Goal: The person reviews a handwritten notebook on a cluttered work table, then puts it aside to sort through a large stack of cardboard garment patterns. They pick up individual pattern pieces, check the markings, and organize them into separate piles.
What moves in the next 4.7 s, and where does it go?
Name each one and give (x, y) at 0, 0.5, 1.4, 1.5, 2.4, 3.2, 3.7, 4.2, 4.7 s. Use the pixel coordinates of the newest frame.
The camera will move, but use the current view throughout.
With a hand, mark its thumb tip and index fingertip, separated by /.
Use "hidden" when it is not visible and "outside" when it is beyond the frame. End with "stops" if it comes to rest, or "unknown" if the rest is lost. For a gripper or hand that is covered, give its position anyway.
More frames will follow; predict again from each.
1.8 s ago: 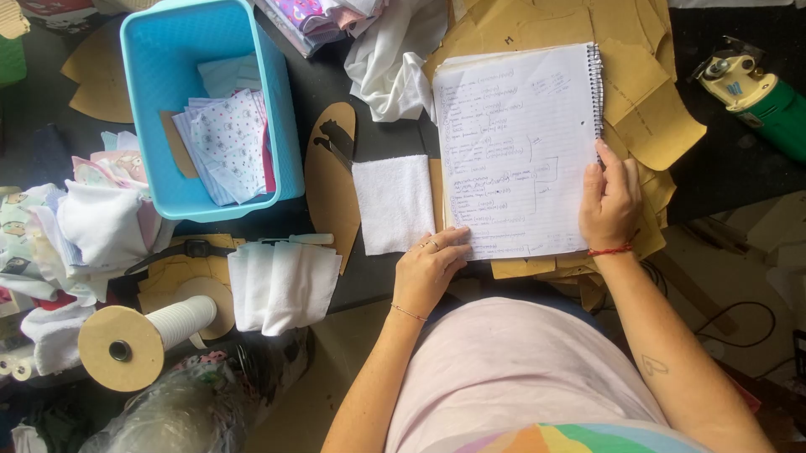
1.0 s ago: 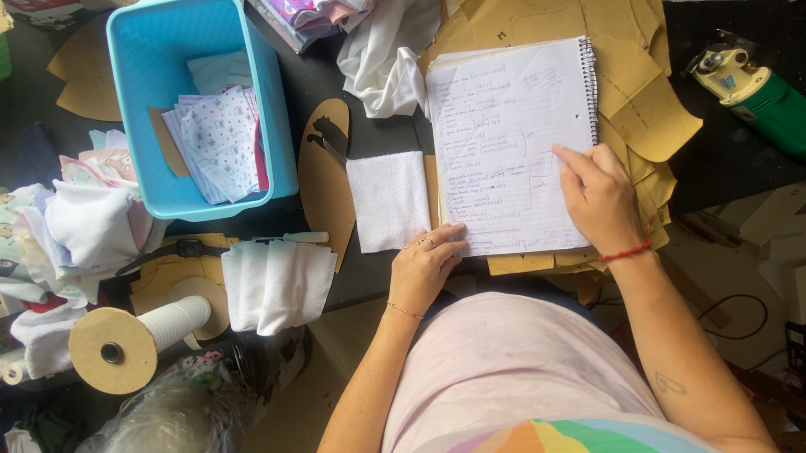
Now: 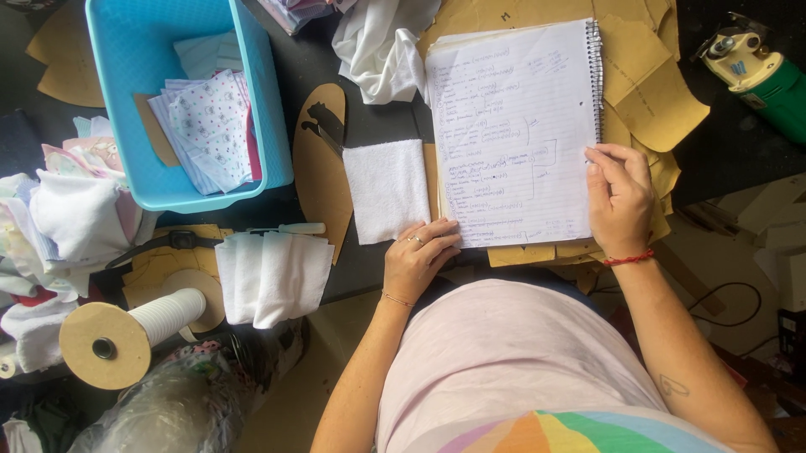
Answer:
right hand: (598, 162)/(588, 150) (597, 162)/(588, 150) (558, 211)/(565, 208) (539, 241)/(535, 238) (608, 197)/(603, 190) (592, 191)/(592, 185) (589, 190)/(591, 185) (589, 190)/(592, 190) (577, 198)/(592, 182)

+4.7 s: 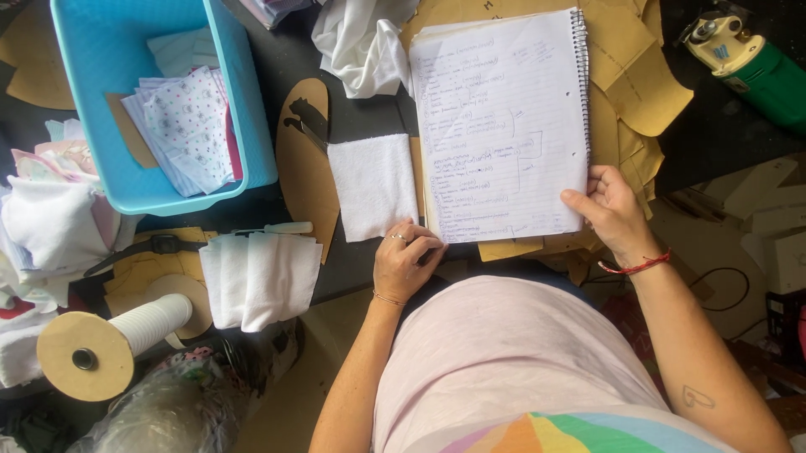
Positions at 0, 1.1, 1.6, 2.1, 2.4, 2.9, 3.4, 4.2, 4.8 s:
spiral notebook with handwritten notes: (500, 128) (428, 130) (478, 153) (477, 151) (476, 151) (475, 159) stops
left hand: (443, 244)/(440, 246) (431, 238)/(417, 213) (421, 247)/(397, 208) (419, 246)/(394, 208) (417, 246)/(393, 208) (391, 167)/(378, 147) (389, 191)/(385, 184) (389, 207)/(386, 209) (431, 233)/(424, 211)
right hand: (561, 190)/(576, 173) (490, 183)/(488, 146) (528, 181)/(530, 150) stops

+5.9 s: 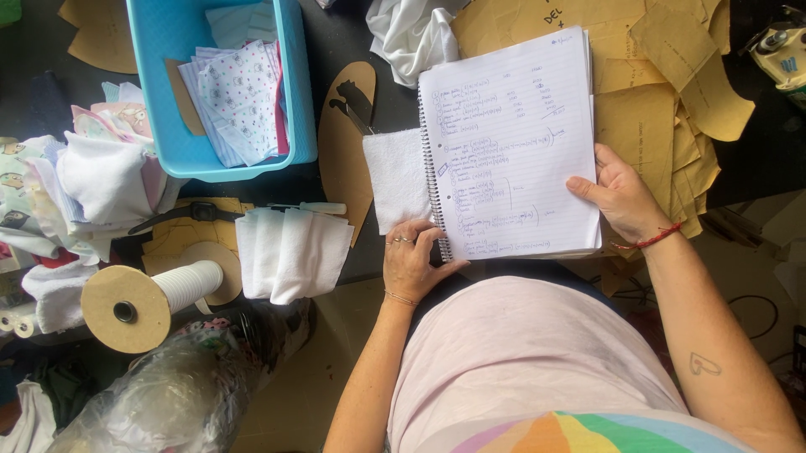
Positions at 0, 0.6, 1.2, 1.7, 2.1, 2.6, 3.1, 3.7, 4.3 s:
right hand: (569, 180)/(567, 148) (568, 181)/(567, 150) (568, 180)/(567, 150) (568, 181)/(566, 149) (558, 207)/(576, 144) (561, 203)/(580, 141) (591, 169)/(576, 164) stops

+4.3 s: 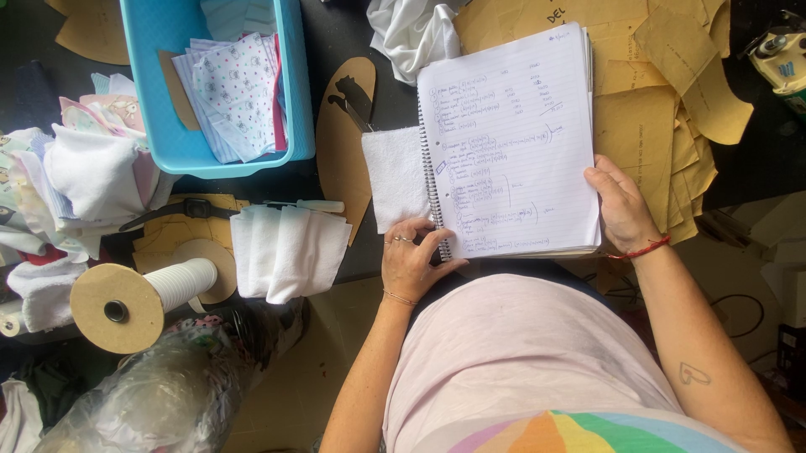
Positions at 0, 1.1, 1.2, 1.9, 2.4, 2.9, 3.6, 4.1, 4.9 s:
left hand: (464, 259)/(448, 233) (466, 259)/(446, 236) (467, 260)/(445, 236) (467, 264)/(453, 238) (425, 222)/(420, 206) (477, 244)/(484, 229) (453, 253)/(438, 223) (454, 251)/(440, 220) (452, 245)/(438, 221)
right hand: (588, 165)/(574, 163) (587, 207)/(597, 165) (586, 210)/(597, 167) (572, 228)/(577, 177) (482, 271)/(459, 233) (587, 157)/(563, 127) (595, 147)/(606, 181) (595, 147)/(603, 180) (592, 148)/(598, 179)

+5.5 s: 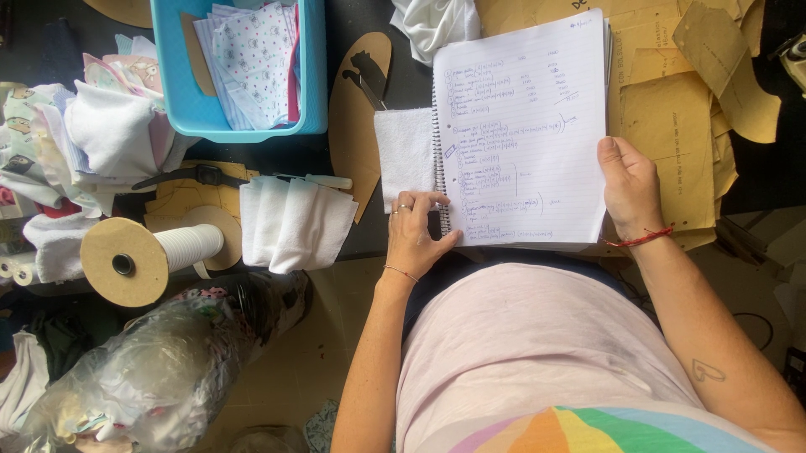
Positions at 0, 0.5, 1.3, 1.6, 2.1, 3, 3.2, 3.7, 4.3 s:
spiral notebook with handwritten notes: (521, 130) (521, 130) (521, 131) (522, 131) (522, 134) (523, 155) (520, 156) (526, 158) (449, 132)
left hand: (456, 234)/(444, 203) (455, 233)/(444, 204) (455, 233)/(444, 204) (456, 233)/(445, 204) (455, 234)/(444, 205) (492, 268)/(500, 201) (486, 252)/(503, 202) (485, 238)/(504, 197) (420, 294)/(378, 264)
right hand: (606, 139)/(604, 169) (606, 140)/(610, 174) (606, 139)/(609, 172) (606, 139)/(611, 173) (612, 159)/(621, 137) (580, 172)/(581, 172) (577, 167)/(579, 166) (577, 166)/(573, 153) (508, 173)/(492, 143)

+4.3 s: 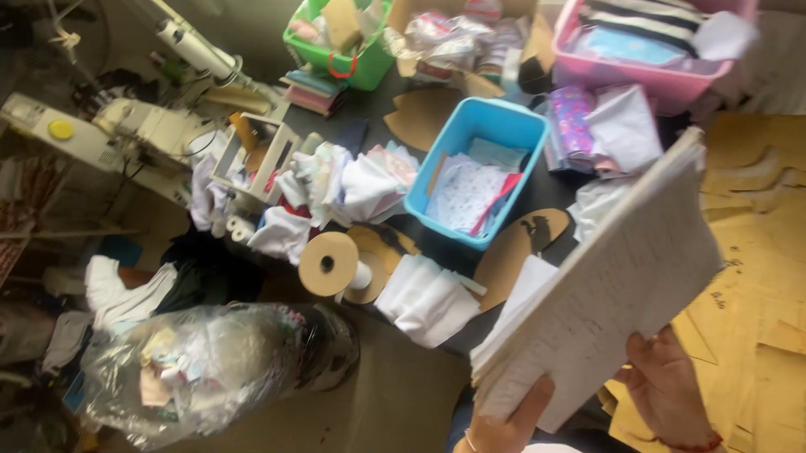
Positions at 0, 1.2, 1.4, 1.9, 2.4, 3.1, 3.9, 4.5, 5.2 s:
spiral notebook with handwritten notes: (604, 289) (317, 28) (330, 15) hidden hidden hidden hidden hidden hidden
long cardboard pattern piece: hidden hidden hidden hidden hidden hidden (760, 387) (760, 387) outside
left hand: (536, 388)/(512, 350) (308, 67)/(313, 76) (324, 77)/(317, 84) (551, 360)/(554, 343) (706, 429)/(718, 420) outside outside (799, 430)/(776, 389) outside/(802, 392)

